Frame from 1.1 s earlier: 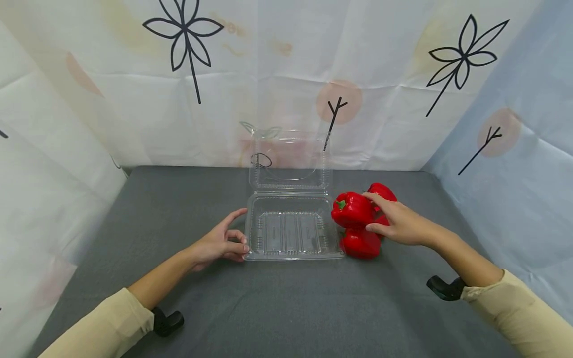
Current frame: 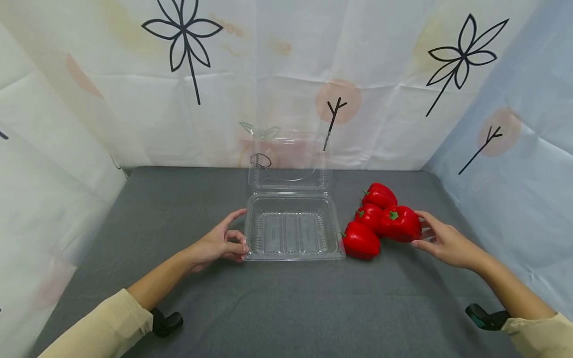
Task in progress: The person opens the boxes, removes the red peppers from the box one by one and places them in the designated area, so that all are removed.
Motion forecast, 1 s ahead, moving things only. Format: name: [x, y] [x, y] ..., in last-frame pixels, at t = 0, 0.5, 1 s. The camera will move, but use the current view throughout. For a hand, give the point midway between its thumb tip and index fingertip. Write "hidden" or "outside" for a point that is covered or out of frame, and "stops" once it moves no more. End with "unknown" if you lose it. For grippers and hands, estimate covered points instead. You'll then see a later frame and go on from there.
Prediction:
red bell pepper: [400, 224] [412, 230] [412, 236]
right hand: [411, 230] [423, 237] [423, 242]

